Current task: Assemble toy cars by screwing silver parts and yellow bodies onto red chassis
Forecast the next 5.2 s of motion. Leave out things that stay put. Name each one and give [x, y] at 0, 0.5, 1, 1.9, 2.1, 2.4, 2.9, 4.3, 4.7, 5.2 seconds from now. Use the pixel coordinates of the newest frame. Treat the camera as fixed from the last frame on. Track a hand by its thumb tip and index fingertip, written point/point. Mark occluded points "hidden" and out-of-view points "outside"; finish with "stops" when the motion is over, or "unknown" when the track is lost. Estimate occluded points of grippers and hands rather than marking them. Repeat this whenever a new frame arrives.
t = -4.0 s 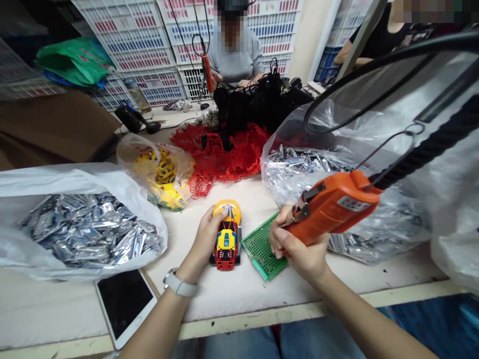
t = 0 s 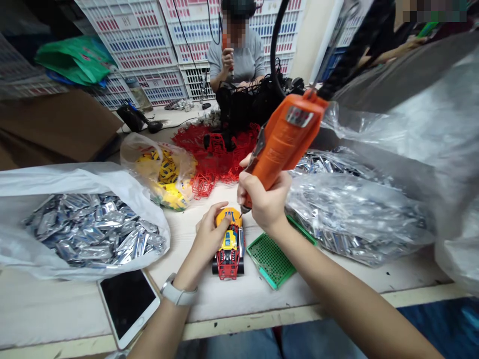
orange electric screwdriver: [278, 148] [251, 153] [306, 155] [359, 225] [359, 229] [358, 231] [363, 231] [306, 164] [352, 201] [347, 225]
right hand: [240, 174]/[242, 167] [223, 184]/[225, 178] [257, 180]/[257, 174] [292, 240]/[297, 234] [291, 241]/[294, 234] [290, 242]/[295, 236] [293, 241]/[299, 235] [245, 176]/[244, 173] [277, 219]/[285, 212] [277, 237]/[284, 232]

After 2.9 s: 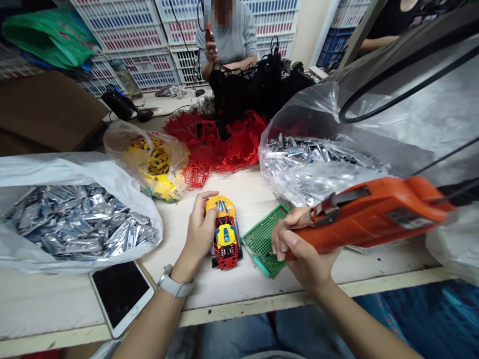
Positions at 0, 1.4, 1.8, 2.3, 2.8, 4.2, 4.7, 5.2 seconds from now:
orange electric screwdriver: [359, 217] [296, 148] [332, 187] [329, 215] [327, 218] [307, 169] [338, 105] [420, 117]
left hand: [217, 207]/[217, 196] [223, 210]/[219, 200] [218, 208]/[220, 200] [217, 208]/[220, 200] [214, 208]/[220, 200] [207, 209]/[217, 202] [212, 205]/[220, 200] [235, 241]/[218, 213]
right hand: [286, 229]/[292, 223] [236, 162]/[236, 160] [270, 207]/[278, 199] [270, 226]/[277, 220] [271, 227]/[277, 221] [217, 186]/[208, 184] [266, 152]/[274, 148] [340, 203]/[363, 166]

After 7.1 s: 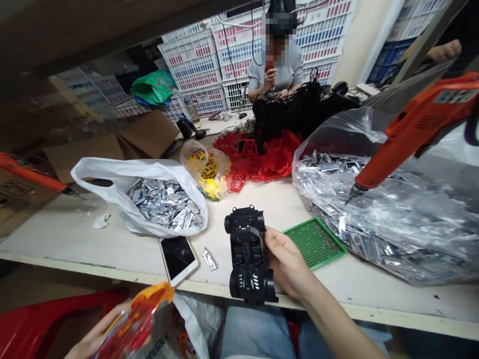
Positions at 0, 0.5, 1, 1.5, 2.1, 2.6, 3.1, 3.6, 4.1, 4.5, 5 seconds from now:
black toy car chassis: [249, 255] [248, 262] [262, 262] [242, 238] [241, 235] [251, 218] [244, 212] [245, 208] [260, 216] [256, 214] [244, 206]
red plastic car frame: hidden hidden hidden hidden [269, 175] [277, 188] [288, 184] [282, 189] [282, 189] [285, 193] [262, 197]

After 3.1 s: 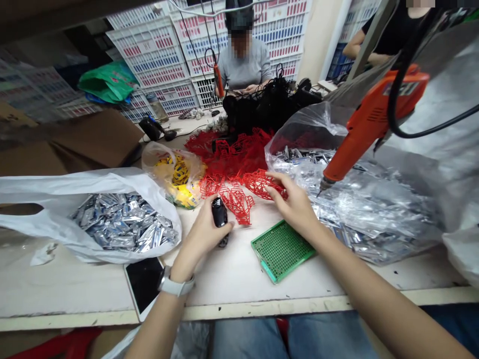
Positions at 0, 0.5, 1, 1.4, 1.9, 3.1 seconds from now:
black toy car chassis: [220, 218] [220, 215] [237, 221] [233, 219] [218, 214] [211, 213]
red plastic car frame: [262, 184] [257, 189] [258, 189] [261, 192] [235, 203] [239, 200]
left hand: [232, 221]/[217, 196] [217, 221]/[210, 193] [237, 225]/[227, 200] [235, 216]/[227, 204] [211, 206]/[216, 193] [233, 219]/[235, 216]
right hand: [268, 188]/[263, 175] [262, 194]/[259, 180] [263, 196]/[260, 180] [263, 201]/[267, 184] [236, 222]/[242, 189] [245, 220]/[243, 194]

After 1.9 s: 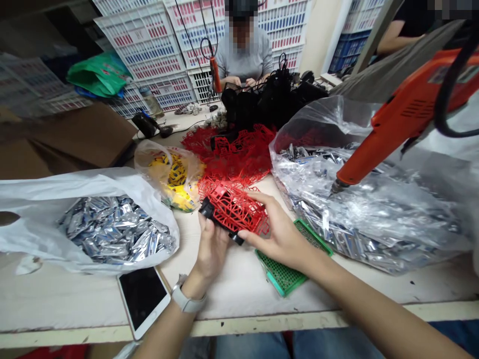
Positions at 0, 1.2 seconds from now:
left hand: [211, 213]/[216, 196] [236, 227]/[238, 223]

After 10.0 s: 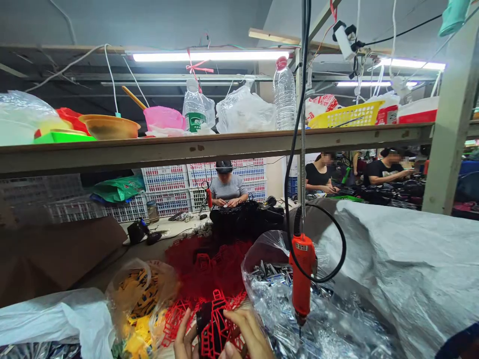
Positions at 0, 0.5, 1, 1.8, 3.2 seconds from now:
black toy car chassis: hidden hidden [213, 336] [210, 347] [237, 353]
red plastic car frame: hidden hidden [236, 324] [236, 320] [243, 307]

